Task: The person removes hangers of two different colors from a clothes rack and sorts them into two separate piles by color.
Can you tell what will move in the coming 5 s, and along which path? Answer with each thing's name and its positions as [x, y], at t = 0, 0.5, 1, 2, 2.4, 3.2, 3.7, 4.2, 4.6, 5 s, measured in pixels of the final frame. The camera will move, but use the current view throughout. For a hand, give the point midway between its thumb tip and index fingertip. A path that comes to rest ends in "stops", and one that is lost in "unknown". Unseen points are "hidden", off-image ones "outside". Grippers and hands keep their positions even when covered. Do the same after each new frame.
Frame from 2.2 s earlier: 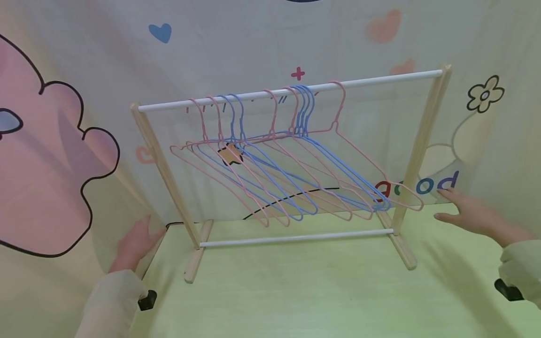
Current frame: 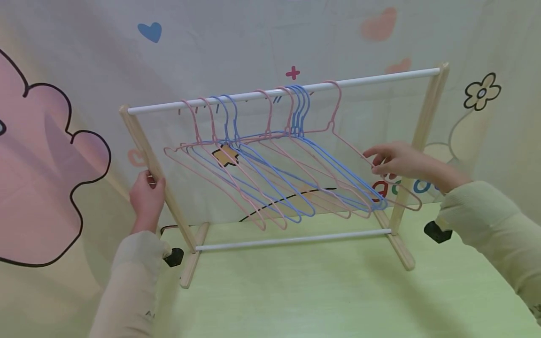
pink wire hanger: [336, 152] [338, 150] [363, 139] [403, 184] [396, 218] [393, 258] [388, 275] [386, 285] [385, 290] [384, 293]
right hand: [363, 166] [368, 164] [395, 156] [438, 195] [431, 223] [425, 259] [428, 277] [425, 288] [424, 294] [426, 295]

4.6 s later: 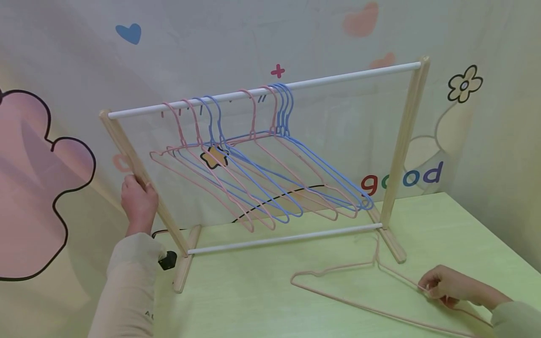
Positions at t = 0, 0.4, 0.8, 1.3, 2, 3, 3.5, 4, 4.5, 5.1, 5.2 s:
blue wire hanger: [297, 156] [297, 156] [297, 156] [297, 156] [297, 156] [297, 157] [315, 144] [346, 149] [361, 177] [347, 207] [343, 212]
right hand: [415, 286] [416, 287] [406, 267] [385, 209] [351, 175] [339, 178] [361, 166] [399, 171] [415, 196] [398, 227] [393, 232]

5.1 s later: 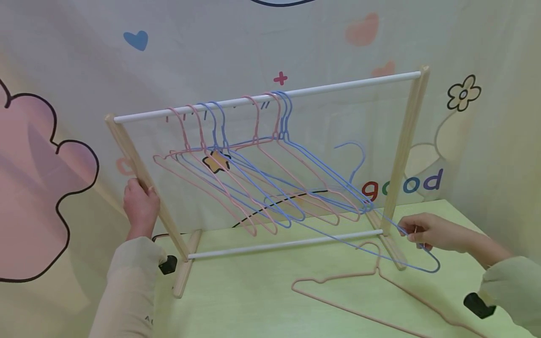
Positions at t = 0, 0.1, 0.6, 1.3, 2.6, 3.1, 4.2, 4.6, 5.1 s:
blue wire hanger: [348, 212] [344, 217] [329, 243] [295, 271] [238, 304] [238, 314] stops
right hand: [399, 233] [394, 238] [374, 255] [349, 278] [295, 299] [292, 302] [291, 294] [295, 282] [300, 238]

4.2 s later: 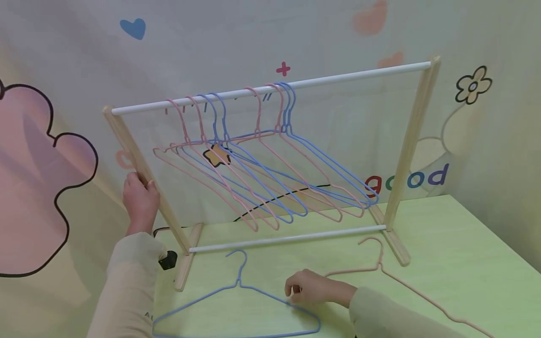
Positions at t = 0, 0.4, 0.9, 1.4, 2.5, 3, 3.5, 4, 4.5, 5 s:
blue wire hanger: [298, 154] [298, 154] [298, 154] [298, 154] [299, 154] [318, 133] [344, 138] [350, 170] [339, 201] [324, 227]
right hand: [293, 290] [297, 278] [303, 235] [321, 176] [337, 164] [358, 155] [384, 165] [391, 191] [373, 218] [358, 243]

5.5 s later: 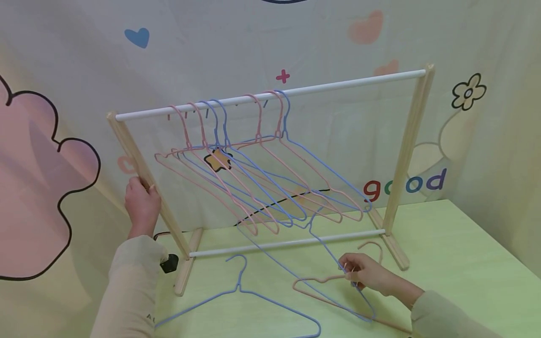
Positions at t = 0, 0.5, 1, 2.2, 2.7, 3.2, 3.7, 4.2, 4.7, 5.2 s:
blue wire hanger: [304, 253] [279, 280] [255, 304] [235, 311] stops
right hand: [340, 266] [324, 289] [309, 298] [282, 296] [285, 296] [281, 287] [280, 270] [289, 256] [306, 196] [319, 168]

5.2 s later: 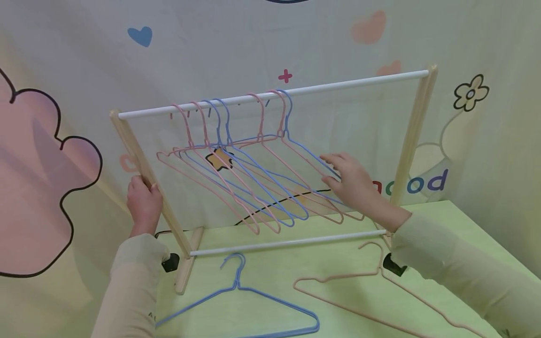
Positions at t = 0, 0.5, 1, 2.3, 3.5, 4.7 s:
blue wire hanger: [294, 161] [295, 160] [307, 138] [366, 171] [324, 244] [257, 289]
right hand: [321, 168] [327, 167] [342, 149] [404, 180] [357, 241] [298, 272]

